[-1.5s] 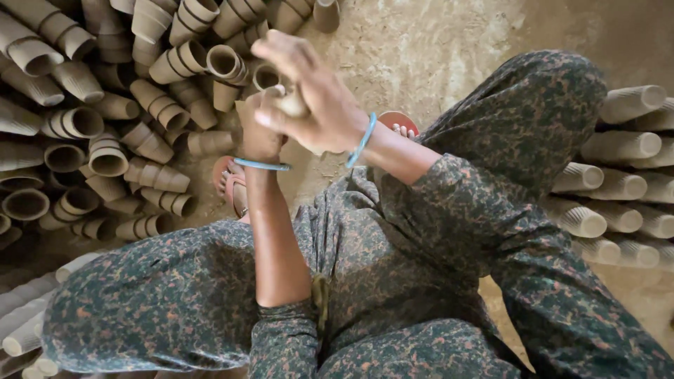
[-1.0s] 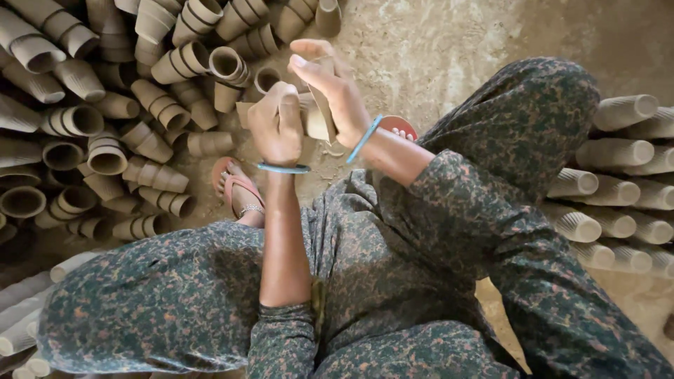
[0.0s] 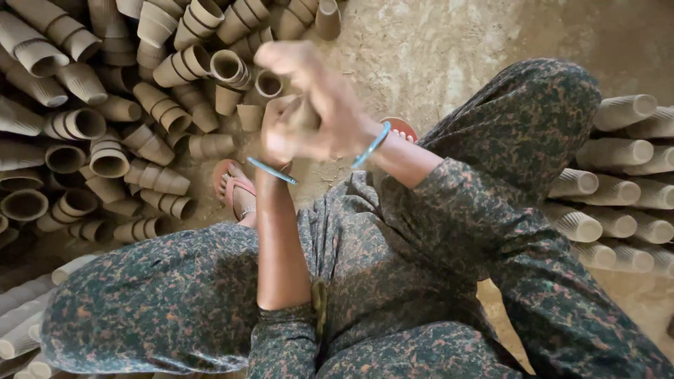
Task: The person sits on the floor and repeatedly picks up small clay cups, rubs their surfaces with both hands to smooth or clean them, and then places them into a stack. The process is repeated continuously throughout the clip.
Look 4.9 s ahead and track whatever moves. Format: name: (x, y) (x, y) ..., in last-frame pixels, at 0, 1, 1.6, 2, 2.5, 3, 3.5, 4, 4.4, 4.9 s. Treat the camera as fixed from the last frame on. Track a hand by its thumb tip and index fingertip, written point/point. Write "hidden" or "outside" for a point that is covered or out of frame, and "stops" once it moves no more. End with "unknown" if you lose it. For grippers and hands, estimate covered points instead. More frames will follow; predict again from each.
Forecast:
small ribbed clay cup: (298, 114) (300, 108) (300, 110) (299, 112) (304, 117) (307, 114) (287, 108) (298, 120) (302, 132) (289, 89)
beige sanding sheet: (320, 128) (319, 118) (319, 119) (308, 116) (318, 109) (318, 110) (315, 129) (311, 148) (324, 100) (370, 65)
left hand: (302, 110)/(305, 100) (296, 97)/(307, 94) (300, 102)/(310, 104) (302, 100)/(309, 100) (301, 102)/(306, 93) (294, 97)/(301, 108) (299, 103)/(286, 95) (272, 99)/(286, 109) (269, 101)/(293, 106) (288, 86)/(261, 64)
right hand: (273, 137)/(271, 61) (286, 102)/(283, 52) (283, 102)/(280, 48) (277, 134)/(269, 57) (289, 82)/(286, 33) (284, 83)/(291, 35) (276, 148)/(273, 37) (270, 117)/(268, 49) (296, 44)/(287, 29) outside

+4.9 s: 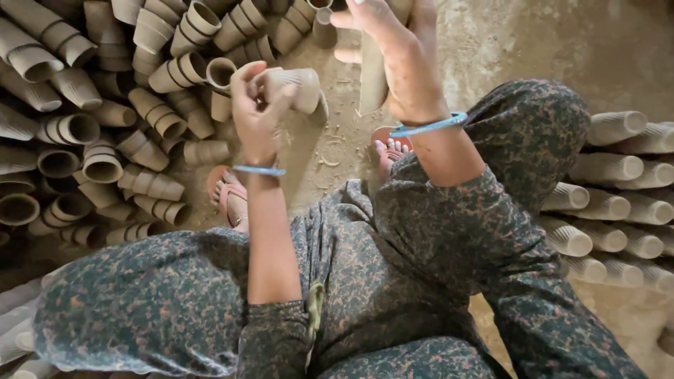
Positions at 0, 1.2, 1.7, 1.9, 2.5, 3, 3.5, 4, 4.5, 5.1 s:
small ribbed clay cup: (293, 91) (317, 87) stops
small ribbed clay cup: (271, 84) (271, 84) (270, 108) (242, 65) (280, 88) (291, 67) (284, 60) (283, 60) (300, 37) (299, 43)
beige sanding sheet: (374, 68) (396, 66) (375, 75) (340, 92) (327, 102) (336, 88) (333, 90) (328, 95) (345, 80) (342, 81)
left hand: (290, 88)/(263, 66) (286, 123)/(270, 98) (248, 103)/(249, 114) (204, 74)/(227, 80) (249, 76)/(260, 77) (258, 77)/(262, 74) (224, 68)/(236, 64) (267, 67)/(260, 35) (269, 105)/(223, 39) (274, 94)/(245, 44)
right hand: (363, 3)/outside (372, 25)/outside (341, 34)/outside (298, 67)/(310, 2) (286, 88)/(283, 53) (295, 59)/(292, 33) (292, 59)/(295, 30) (292, 79)/(294, 28) (312, 42)/(317, 7) (307, 48)/(312, 12)

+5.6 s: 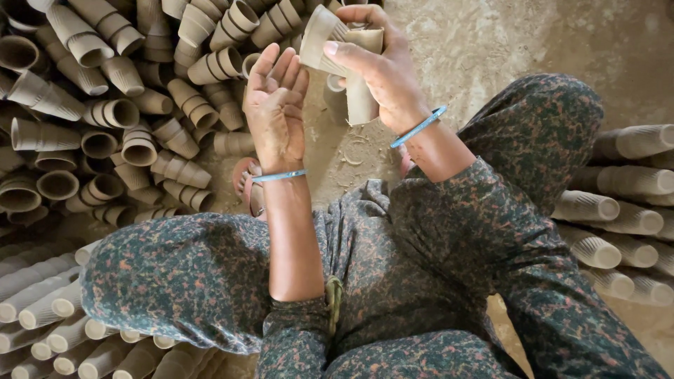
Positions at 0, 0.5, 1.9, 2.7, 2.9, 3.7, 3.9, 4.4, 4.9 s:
small ribbed clay cup: (325, 41) (324, 42) (323, 44) (309, 55) (292, 80) (323, 142) (334, 143) (322, 143) (326, 121)
beige sanding sheet: (362, 80) (363, 80) (362, 80) (350, 96) (347, 98) (344, 169) (350, 160) (347, 141) (343, 124)
left hand: (292, 89)/(272, 48) (292, 90)/(270, 53) (284, 88)/(261, 58) (278, 63)/(294, 57) (255, 69)/(288, 60) (317, 115)/(323, 95) (338, 123)/(335, 93) (338, 116)/(322, 87) (303, 91)/(305, 108)
right hand: (333, 48)/(339, 16) (331, 50)/(338, 18) (330, 51)/(336, 20) (317, 75)/(332, 32) (313, 90)/(325, 40) (331, 186)/(288, 160) (323, 166)/(302, 131) (304, 159)/(286, 108) (318, 93)/(315, 56)

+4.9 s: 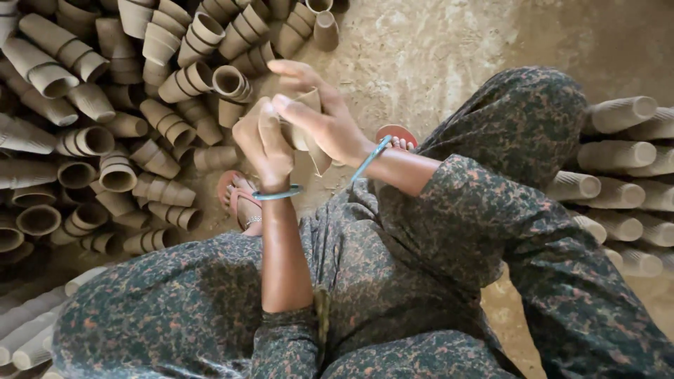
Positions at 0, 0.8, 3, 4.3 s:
small ribbed clay cup: (298, 130) (299, 142) (298, 102) (298, 102)
beige sanding sheet: (313, 132) hidden (596, 173) hidden
left hand: (267, 104)/(273, 120) (278, 111)/(284, 117) (274, 72)/(275, 73) (312, 108)/(286, 89)
right hand: (281, 105)/(275, 68) (274, 159)/(249, 102) (572, 150)/(574, 145) (514, 140)/(519, 139)

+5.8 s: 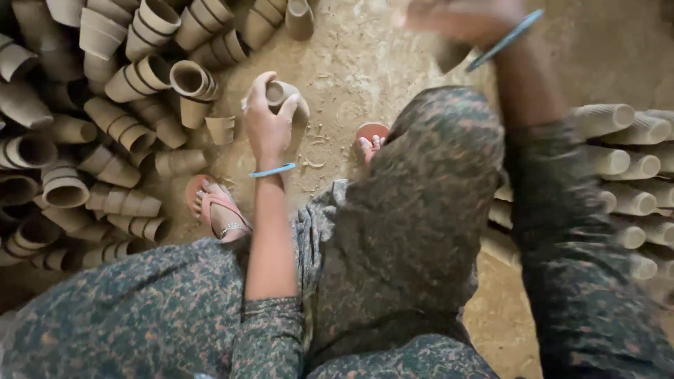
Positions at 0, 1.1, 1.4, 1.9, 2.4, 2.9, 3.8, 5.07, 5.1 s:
small ribbed clay cup: (278, 96) (288, 111) (309, 110) (432, 125) (470, 127) (490, 123) (490, 122) (513, 133) (512, 133)
beige sanding sheet: hidden (313, 119) (336, 114) (419, 143) (449, 144) (455, 144) (452, 144) hidden hidden
stack of ribbed clay cups: (293, 105) (297, 101) (314, 99) (433, 119) (471, 129) (496, 123) (501, 123) (527, 131) (527, 131)
left hand: (295, 100)/(273, 75) (317, 113)/(315, 77) (331, 103)/(322, 65) (306, 81)/(302, 58) outside (520, 117)/(549, 92) (514, 130)/(541, 104) (527, 141)/(562, 119) (526, 142)/(561, 121)

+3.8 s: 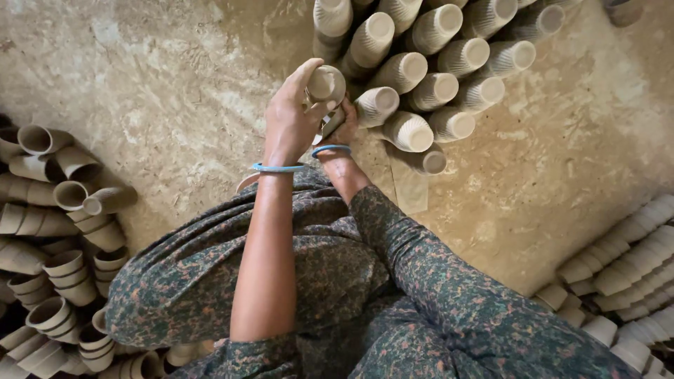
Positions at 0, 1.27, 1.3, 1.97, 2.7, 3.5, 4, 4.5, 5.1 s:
small ribbed clay cup: (325, 85) (349, 77) (349, 77) (358, 85) (270, 121) (282, 127) (238, 166) (255, 169) (247, 173)
beige sanding sheet: (330, 124) hidden hidden hidden (332, 106) (286, 132) (263, 167) (271, 156) (274, 162)
stack of ribbed clay cups: (325, 89) (344, 86) (344, 86) (352, 99) hidden hidden hidden hidden hidden
left hand: (330, 105)/(318, 60) (352, 98)/(349, 52) (353, 100)/(350, 54) (357, 105)/(355, 64) (232, 85)/(257, 76) (233, 86)/(272, 102) (214, 125)/(228, 115) (220, 131)/(228, 120) (222, 134)/(228, 112)
right hand: (346, 95)/(334, 83) (347, 119)/(327, 108) (347, 120)/(328, 108) (344, 121)/(327, 110) (340, 71)/(315, 37) (253, 104)/(256, 55) (219, 154)/(216, 118) (226, 124)/(223, 102) (235, 137)/(228, 106)

